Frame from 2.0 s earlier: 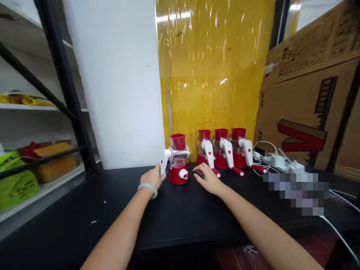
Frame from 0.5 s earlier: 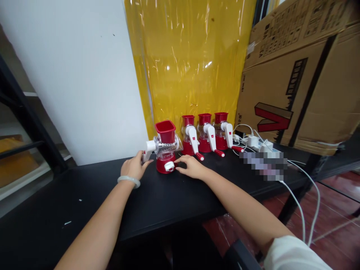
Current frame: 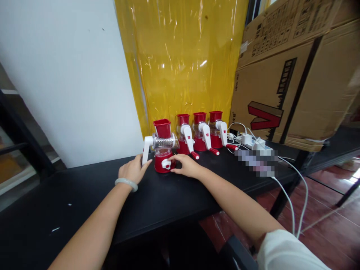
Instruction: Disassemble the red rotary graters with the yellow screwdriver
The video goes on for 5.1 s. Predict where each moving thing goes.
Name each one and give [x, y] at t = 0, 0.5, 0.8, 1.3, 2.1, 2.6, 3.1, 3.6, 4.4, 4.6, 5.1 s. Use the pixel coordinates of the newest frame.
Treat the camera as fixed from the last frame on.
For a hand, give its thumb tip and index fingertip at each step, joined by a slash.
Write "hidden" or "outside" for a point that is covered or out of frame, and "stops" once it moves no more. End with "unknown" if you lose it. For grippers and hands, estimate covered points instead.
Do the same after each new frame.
red food pusher: [163, 128] [163, 128] [163, 128] [163, 128] [158, 126] [196, 136] [208, 158] [210, 159] [154, 148] stops
white crank with red grip: [146, 152] [145, 151] [144, 152] [144, 152] [145, 152] [145, 152] [145, 152] [144, 153] [109, 161] stops
metal grating drum: [165, 143] [165, 143] [165, 143] [165, 143] [165, 143] [165, 143] [165, 143] [165, 143] [124, 150] stops
clear plastic grater housing: [163, 141] [163, 141] [163, 141] [163, 141] [163, 141] [163, 141] [163, 141] [163, 141] [124, 149] [124, 147] [125, 145]
red grater base with white knob: [164, 163] [164, 163] [164, 163] [164, 163] [164, 163] [164, 163] [164, 163] [164, 163] [134, 176] stops
left hand: [149, 160]/[143, 159] [150, 160]/[143, 157] [145, 161]/[140, 155] [147, 159]/[140, 149] [145, 160]/[141, 146] [146, 160]/[141, 146] [146, 161]/[142, 147] [144, 163]/[140, 152] [115, 158]/[114, 160] stops
right hand: [172, 172]/[168, 162] [171, 171]/[166, 164] [171, 171]/[167, 163] [166, 136]/[166, 125] [150, 121]/[157, 115] [187, 130]/[192, 118] [197, 164]/[199, 149] [200, 164]/[199, 148] [151, 146]/[153, 142] [150, 148]/[153, 146] [151, 151]/[153, 150]

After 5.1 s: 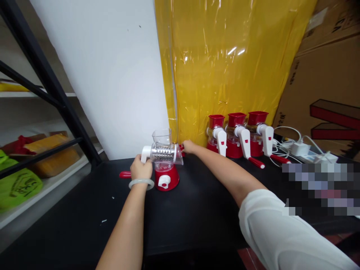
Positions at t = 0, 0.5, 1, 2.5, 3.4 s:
white crank with red grip: [143, 160] [143, 160] [168, 160] [170, 156] [167, 156]
metal grating drum: [164, 154] [164, 153] [190, 153] [191, 153] [186, 154]
clear plastic grater housing: [164, 151] [163, 150] [188, 151] stops
red grater base with white knob: [166, 178] [166, 178] [190, 182] [190, 180] [178, 179]
left hand: [150, 158]/[148, 159] [150, 159]/[149, 158] [173, 161]/[171, 155] [172, 159]/[173, 147] [170, 161]/[174, 148]
right hand: [179, 151]/[180, 149] [179, 140]/[180, 140] [193, 163]/[190, 153] [194, 160]/[195, 155] [190, 161]/[191, 156]

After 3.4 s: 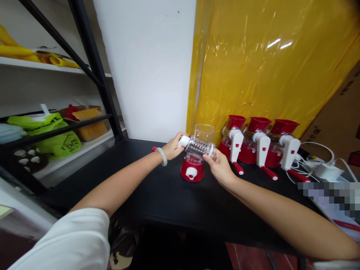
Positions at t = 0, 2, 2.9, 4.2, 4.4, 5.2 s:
white crank with red grip: [181, 145] [164, 169] stops
metal grating drum: [200, 147] [193, 143] [203, 144] hidden hidden hidden
clear plastic grater housing: [200, 144] [185, 146] [185, 146] [188, 150] [188, 150] [212, 136]
red grater base with white knob: [192, 170] [192, 170] [192, 170] [187, 168] stops
left hand: [183, 150]/[188, 139] [181, 153]/[180, 153] [169, 150]/[172, 151] [184, 179]/[178, 162] [186, 178]/[183, 165] [178, 181]/[187, 147]
right hand: [201, 154]/[203, 150] [191, 154]/[194, 152] [196, 136]/[197, 134] [175, 137]/[183, 129] [179, 138]/[182, 130] [214, 129]/[208, 110]

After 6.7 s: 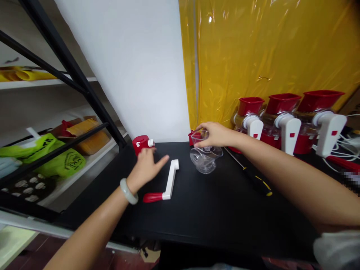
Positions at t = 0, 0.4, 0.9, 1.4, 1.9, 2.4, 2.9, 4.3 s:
white crank with red grip: [170, 183] [157, 191] [157, 188] [183, 170] [173, 160] [175, 158] [177, 159] [174, 163]
clear plastic grater housing: [204, 152] [180, 145] [179, 140] stops
yellow and black screwdriver: [246, 170] [246, 170] [246, 170] [246, 168] [239, 153] [233, 163] [230, 163] [227, 158]
left hand: [166, 158]/[155, 150] [160, 190]/[162, 183] [171, 177]/[172, 162] [188, 166]/[190, 151] [177, 153]/[171, 142] [178, 158]/[172, 147] [177, 162]/[175, 148] [176, 159]/[174, 144]
right hand: [195, 146]/[195, 131] [167, 141]/[179, 128] [201, 134]/[209, 134] [253, 181]/[260, 182] [257, 158]/[256, 157] [248, 161]/[248, 163] [245, 167]/[244, 162] [243, 153]/[247, 166]

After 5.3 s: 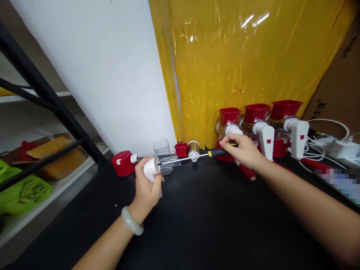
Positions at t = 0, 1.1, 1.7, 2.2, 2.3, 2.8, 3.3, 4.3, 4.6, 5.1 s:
white crank with red grip: [152, 177] [154, 192] [150, 190] [150, 190] [152, 197] [155, 190] [153, 187] [155, 191] [154, 189] [153, 188]
yellow and black screwdriver: [210, 154] [209, 161] [211, 166] [211, 162] [214, 168] [210, 158] [204, 155] [209, 155] stops
left hand: [159, 175]/[153, 161] [162, 180]/[159, 166] [157, 185]/[153, 173] [159, 187]/[156, 176] [159, 192]/[158, 184] [163, 178]/[159, 165] [158, 176]/[151, 165] [161, 178]/[153, 166] [160, 177]/[152, 165] [159, 175]/[152, 165]
right hand: [221, 143]/[226, 151] [218, 150]/[228, 163] [213, 155]/[224, 168] [216, 150]/[219, 155] [213, 154]/[219, 162] [220, 146]/[225, 145] [216, 149]/[220, 140] [227, 139]/[225, 145] [229, 137]/[221, 143] [224, 140]/[221, 146]

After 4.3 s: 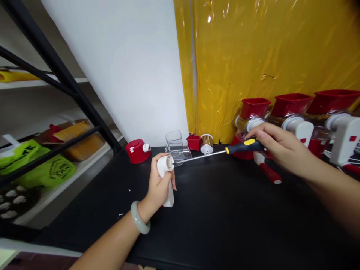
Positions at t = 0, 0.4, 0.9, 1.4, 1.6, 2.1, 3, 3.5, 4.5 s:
right hand: [254, 134]/[249, 140] [257, 131]/[244, 138] [250, 134]/[242, 141] [247, 140]/[244, 136] [255, 142]/[244, 127] [255, 133]/[241, 136] [249, 145]/[250, 137] [251, 150]/[252, 134] [245, 143]/[246, 140]

